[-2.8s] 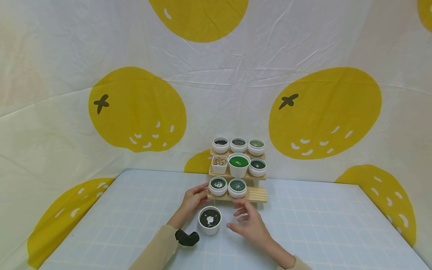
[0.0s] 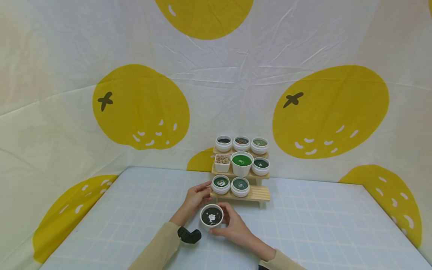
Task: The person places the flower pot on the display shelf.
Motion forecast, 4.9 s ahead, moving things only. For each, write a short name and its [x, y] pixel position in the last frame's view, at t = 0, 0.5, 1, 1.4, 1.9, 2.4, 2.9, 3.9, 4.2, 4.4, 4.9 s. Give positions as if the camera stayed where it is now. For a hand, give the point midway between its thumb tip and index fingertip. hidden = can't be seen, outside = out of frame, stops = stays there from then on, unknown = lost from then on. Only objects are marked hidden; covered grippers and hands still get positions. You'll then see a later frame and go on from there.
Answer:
white cup-shaped flower pot with dark filling: [212, 218] [214, 217] [220, 215] [228, 211] [240, 211] [250, 213] [265, 212] [271, 197] [268, 192] [266, 191] [263, 188]
right hand: [211, 220] [212, 221] [218, 219] [226, 215] [239, 215] [249, 217] [264, 215] [272, 198] [269, 192] [267, 191] [266, 189]

